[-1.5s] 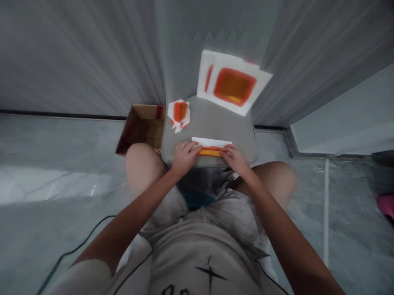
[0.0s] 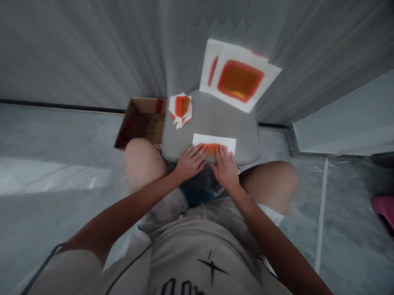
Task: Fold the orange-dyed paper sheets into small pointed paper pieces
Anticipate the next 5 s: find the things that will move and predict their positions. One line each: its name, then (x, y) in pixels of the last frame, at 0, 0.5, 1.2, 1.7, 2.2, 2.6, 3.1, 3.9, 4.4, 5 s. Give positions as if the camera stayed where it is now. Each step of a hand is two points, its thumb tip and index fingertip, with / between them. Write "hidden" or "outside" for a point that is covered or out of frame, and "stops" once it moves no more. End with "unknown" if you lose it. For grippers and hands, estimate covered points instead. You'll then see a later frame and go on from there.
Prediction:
white paper sheet with orange patch: (214, 146) (214, 146) (213, 146) (214, 145) (215, 144) (214, 145) (213, 145) (212, 146) (219, 152) (214, 150)
left hand: (203, 162)/(210, 151) (200, 164)/(204, 148) (199, 165)/(201, 147) (206, 161)/(197, 140) (232, 174)/(237, 157) (205, 164)/(205, 148) (198, 162)/(198, 147) (211, 165)/(213, 154) (214, 162)/(215, 146) (198, 149)/(204, 146)
right hand: (211, 163)/(215, 148) (216, 165)/(228, 148) (221, 165)/(227, 151) (222, 163)/(230, 149) (224, 163)/(230, 150) (224, 163)/(230, 150) (226, 163)/(228, 151) (225, 146)/(226, 147) (224, 159)/(222, 161) (219, 146)/(207, 149)

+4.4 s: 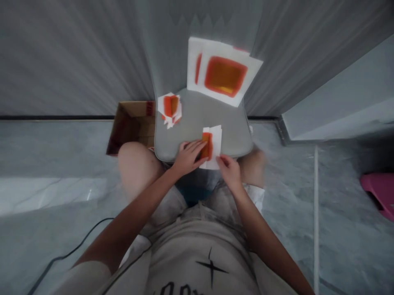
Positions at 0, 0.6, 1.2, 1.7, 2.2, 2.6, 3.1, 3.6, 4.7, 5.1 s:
white paper sheet with orange patch: (211, 147) (206, 146) (201, 144) (204, 145) (204, 144) (204, 134) (201, 135) stops
left hand: (207, 158)/(207, 143) (190, 147)/(197, 143) (192, 156)/(200, 146) (197, 153)/(202, 145) (202, 148)/(205, 141) (206, 137)/(209, 126) (202, 136)/(204, 120) (206, 135)/(211, 125) (205, 136)/(208, 126) (205, 135)/(207, 124)
right hand: (217, 154)/(215, 156) (210, 141)/(200, 146) (198, 152)/(195, 149) (214, 157)/(217, 158) (219, 152)/(221, 150) (225, 134)/(215, 132) (208, 146)/(206, 139) (207, 147)/(204, 140) (207, 148)/(204, 140) (207, 147)/(205, 136)

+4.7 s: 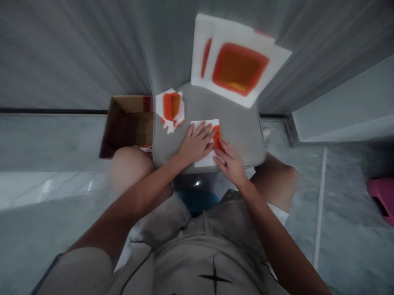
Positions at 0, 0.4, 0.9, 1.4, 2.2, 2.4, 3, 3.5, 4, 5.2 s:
left hand: (213, 143)/(216, 131) (212, 142)/(215, 129) (222, 143)/(226, 131) (220, 132)/(221, 120) (226, 143)/(219, 118) (226, 146)/(219, 118) (215, 132)/(220, 125) (214, 133)/(219, 126) (214, 137)/(219, 127) (214, 148)/(217, 127)
right hand: (215, 158)/(211, 148) (214, 156)/(212, 143) (213, 156)/(213, 144) (214, 156)/(213, 143) (215, 171)/(217, 155) (215, 172)/(217, 156) (222, 132)/(221, 134) (217, 135)/(221, 132) (218, 137)/(220, 132) (225, 139)/(230, 127)

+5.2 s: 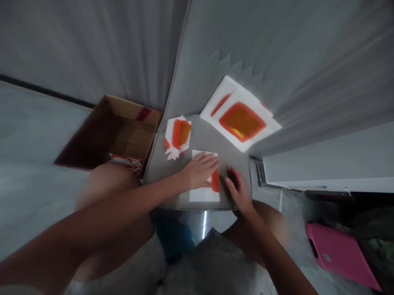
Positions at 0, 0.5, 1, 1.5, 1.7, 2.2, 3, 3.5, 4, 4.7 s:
white paper sheet with orange patch: (204, 178) (207, 173) stops
left hand: (213, 185)/(219, 164) (214, 179)/(216, 162) (214, 165)/(213, 158) (210, 161)/(214, 148) (210, 162)/(213, 150) (210, 162)/(212, 151) (211, 165)/(212, 151) (211, 165)/(211, 151) (213, 169)/(211, 152) (212, 169)/(213, 151)
right hand: (226, 179)/(229, 166) (217, 152)/(216, 156) (218, 154)/(213, 150) (215, 158)/(208, 154) (215, 159)/(207, 156) (214, 161)/(207, 158) (213, 165)/(208, 156) (214, 166)/(209, 157) (215, 167)/(211, 158) (216, 173)/(215, 160)

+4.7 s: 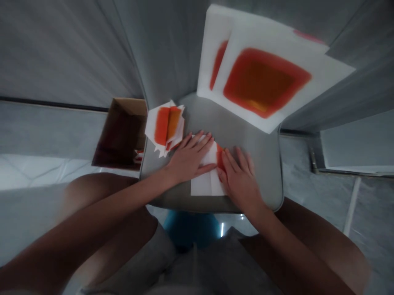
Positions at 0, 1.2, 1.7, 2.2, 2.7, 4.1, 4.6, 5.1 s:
white paper sheet with orange patch: (209, 167) (227, 198) (226, 195) (224, 184) (224, 183) (218, 184) (218, 181) (217, 172)
left hand: (215, 164)/(215, 139) (207, 179)/(202, 175) (205, 187)/(206, 175) (202, 185)/(202, 169) (207, 209)/(219, 199) (204, 215)/(214, 217) (208, 216)/(214, 215) (203, 210)/(214, 205)
right hand: (219, 169)/(219, 150) (239, 218)/(242, 210) (246, 192)/(245, 180) (220, 219)/(221, 205) (218, 213)/(218, 196) (219, 208)/(220, 204) (219, 199)/(221, 197) (216, 187)/(218, 186)

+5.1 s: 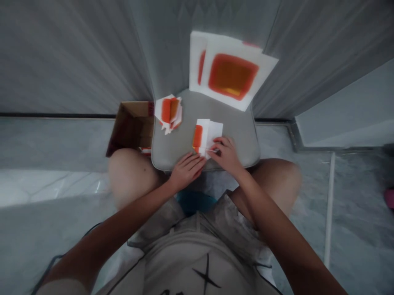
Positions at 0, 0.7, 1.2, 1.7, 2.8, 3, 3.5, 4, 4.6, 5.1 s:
right hand: (208, 150)/(210, 150) (208, 149)/(211, 150) (208, 149)/(211, 149) (208, 150)/(211, 141) (215, 151)/(215, 140) (207, 163)/(206, 151) (213, 160)/(214, 147) (211, 160)/(213, 146) (208, 164)/(205, 152) (206, 164)/(205, 153)

